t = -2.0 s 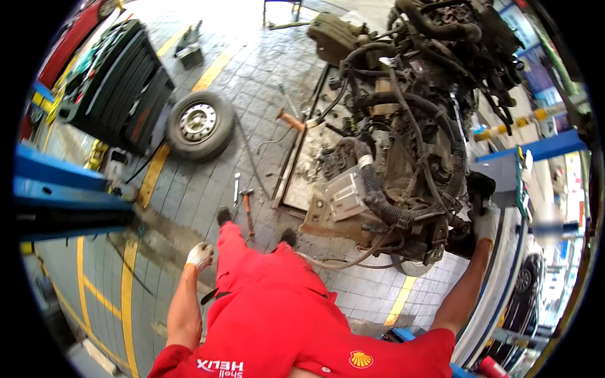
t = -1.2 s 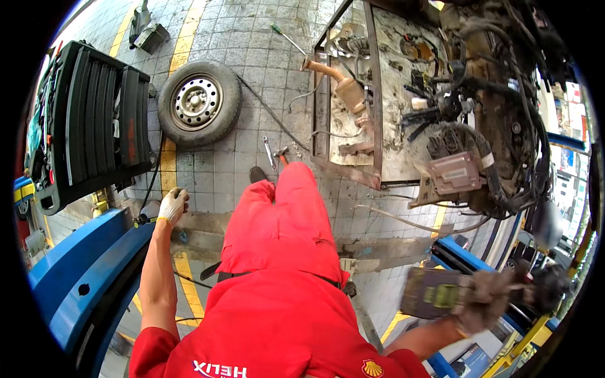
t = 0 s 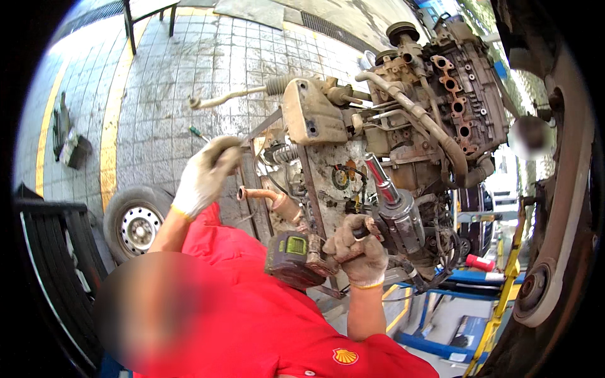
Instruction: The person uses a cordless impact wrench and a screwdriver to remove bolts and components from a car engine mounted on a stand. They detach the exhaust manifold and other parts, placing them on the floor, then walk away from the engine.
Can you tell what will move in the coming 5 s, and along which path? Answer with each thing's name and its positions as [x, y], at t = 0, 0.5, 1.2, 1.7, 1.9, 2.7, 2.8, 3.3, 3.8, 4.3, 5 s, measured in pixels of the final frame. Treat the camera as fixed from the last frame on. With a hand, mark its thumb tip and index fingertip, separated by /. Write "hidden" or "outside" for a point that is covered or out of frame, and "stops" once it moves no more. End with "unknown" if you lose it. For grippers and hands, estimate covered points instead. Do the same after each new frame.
cordless impact wrench: [364, 238] [390, 217] [376, 254] [375, 241] [374, 234] [403, 140] [404, 135] [403, 131] stops
long coolant hose: [416, 112] [422, 135] [436, 122] [442, 135] [463, 117] [500, 124] [503, 124] [505, 118] [504, 113] [503, 109] [507, 105]
short chrome socket: [376, 170] [428, 164] [418, 213] [414, 196] [410, 185] [431, 104] [428, 98] [420, 92] stops
left hand: [235, 152]/[238, 145] [375, 100]/[381, 88] [400, 76]/[411, 63] [409, 95]/[431, 87] [443, 73]/[467, 71] [502, 74]/[508, 76] [501, 79]/[506, 77] [500, 87]/[506, 73] [492, 87]/[501, 71] [491, 83]/[502, 70] [475, 58]/[479, 53]
right hand: [369, 243]/[356, 221] [400, 217]/[396, 199] [381, 252]/[380, 239] [382, 246]/[384, 225] [382, 236]/[380, 216] [423, 136]/[416, 126] [423, 128]/[416, 119] [423, 128]/[412, 118] [419, 121]/[411, 112] [419, 119]/[412, 118] [419, 127]/[412, 116]

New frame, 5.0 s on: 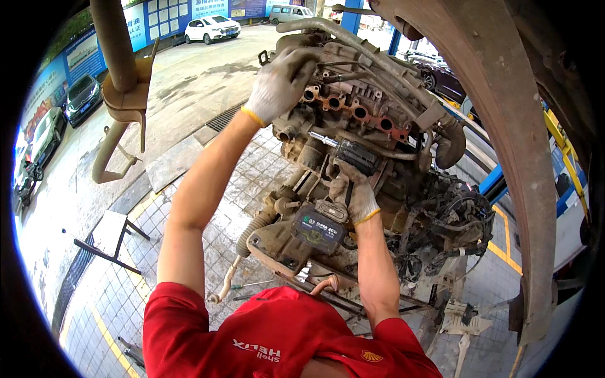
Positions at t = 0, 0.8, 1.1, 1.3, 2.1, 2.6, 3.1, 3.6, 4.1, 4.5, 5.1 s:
cordless impact wrench: [342, 181] [346, 181] [347, 180] [344, 181] [355, 176] [350, 182] [348, 180] [365, 226] [381, 256] [397, 288] [400, 302]
short chrome socket: [320, 137] [332, 143] [332, 141] [316, 135] [323, 133] [320, 135] [317, 132] [343, 178] [358, 209] [374, 242] [379, 256]
left hand: [312, 71]/[310, 58] [311, 138]/[316, 129] [312, 147]/[318, 135] [301, 185]/[302, 169] [297, 230]/[292, 221] [294, 233]/[289, 221] [291, 231]/[290, 221] [291, 230]/[288, 222] [302, 199]/[295, 189] [322, 119]/[326, 128] [319, 115]/[325, 122]
right hand: [349, 168]/[337, 163] [351, 164]/[341, 165] [345, 165]/[341, 159] [341, 162]/[335, 156] [349, 158]/[340, 155] [343, 163]/[337, 157] [344, 164]/[341, 159] [365, 209]/[359, 202] [370, 248]/[375, 238] [380, 293]/[385, 281] [382, 309]/[385, 299]

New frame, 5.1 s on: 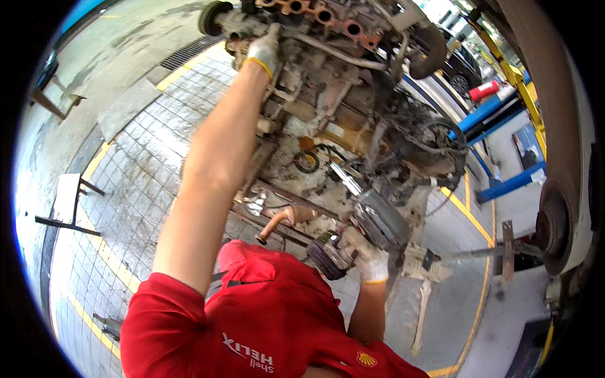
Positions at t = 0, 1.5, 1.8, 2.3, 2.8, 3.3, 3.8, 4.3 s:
cordless impact wrench: [369, 232] [351, 262] [328, 272] [339, 290] [382, 311] [399, 340] [398, 340] [427, 300]
short chrome socket: [341, 174] [322, 248] [299, 252] [310, 265] [347, 282] hidden hidden hidden
left hand: [276, 22]/[283, 32] [308, 230]/[308, 234] [292, 230]/[299, 240] [308, 252]/[308, 250] [353, 288]/[346, 277] [381, 236]/[385, 218] [364, 232]/[359, 206] [366, 229]/[354, 210]
right hand: [348, 239]/[350, 226] [337, 269]/[336, 259] [322, 272]/[314, 267] [324, 296]/[322, 284] [366, 322]/[367, 306] [387, 345]/[390, 336] [394, 340]/[394, 334] [428, 300]/[422, 297]

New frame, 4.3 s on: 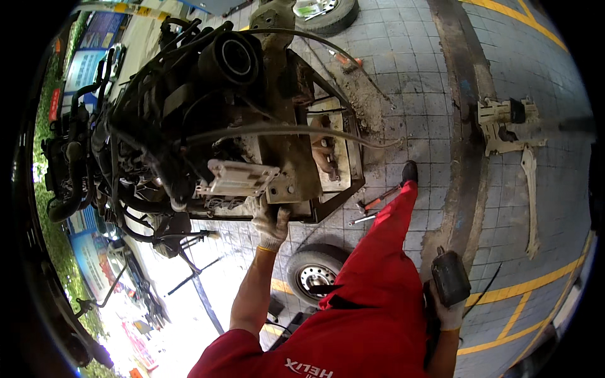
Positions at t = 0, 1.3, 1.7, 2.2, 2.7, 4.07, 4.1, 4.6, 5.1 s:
cordless impact wrench: [448, 279] [471, 36] outside [383, 1] outside outside outside outside outside
long chrome socket extension: hidden [224, 90] [224, 90] [224, 90] [227, 118] outside outside outside [98, 38]
left hand: [288, 208]/[269, 189] [402, 68]/[370, 52] outside [244, 69]/[242, 87] [249, 101]/[248, 113] outside outside outside [104, 24]/outside
right hand: [444, 283]/[444, 268] [475, 45]/[464, 45] outside [398, 2]/[385, 4] outside outside outside outside outside/[200, 8]

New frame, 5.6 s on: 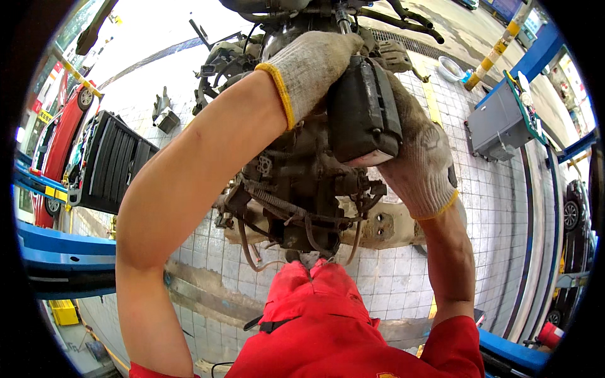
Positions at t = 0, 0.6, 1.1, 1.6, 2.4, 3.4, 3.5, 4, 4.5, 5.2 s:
cordless impact wrench: [367, 113] [355, 80] [353, 79] [365, 81] [364, 82] [353, 90] [356, 92] [369, 134] [393, 178] [376, 50]
long chrome socket extension: [344, 25] [341, 15] [341, 15] [347, 22] [355, 34] [338, 29] [340, 30] [347, 41] [357, 52] outside
left hand: [363, 40]/[359, 62] [352, 22]/[357, 35] [348, 23]/[356, 35] [352, 44]/[354, 37] [356, 30]/[355, 35] [350, 6]/[352, 15] [350, 6]/[353, 16] [331, 3]/[340, 14] [335, 7]/[343, 19] outside/[364, 10]
right hand: [361, 143]/[379, 89] [345, 93]/[368, 48] [342, 97]/[371, 44] [350, 112]/[378, 53] [348, 110]/[382, 48] [340, 114]/[373, 55] [341, 118]/[373, 56] [356, 155]/[384, 85] [386, 157]/[406, 107] [362, 79]/[383, 41]

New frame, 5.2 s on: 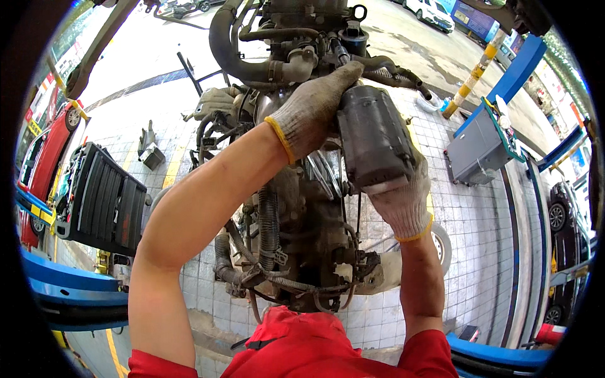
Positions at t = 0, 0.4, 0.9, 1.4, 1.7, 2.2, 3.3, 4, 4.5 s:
cordless impact wrench: [375, 139] [367, 134] [368, 145] [376, 142] [372, 143] [385, 161] [384, 261] [343, 189] [313, 149]
long chrome socket extension: [342, 57] [337, 53] [338, 58] [349, 65] [346, 66] [351, 73] [330, 127] [300, 102] [286, 84]
left hand: [356, 67]/[364, 87] [351, 66]/[358, 82] [351, 67]/[358, 93] [350, 29]/[334, 20] [325, 31]/[317, 35] [337, 33]/[328, 34] [257, 55]/[260, 50] [267, 65]/[240, 50] [270, 76]/[244, 49]
right hand: [360, 167]/[383, 130] [350, 166]/[374, 119] [344, 173]/[367, 134] [349, 171]/[377, 130] [345, 169]/[374, 126] [368, 181]/[374, 151] [379, 244]/[408, 200] [335, 206]/[372, 144] [310, 162]/[324, 108]

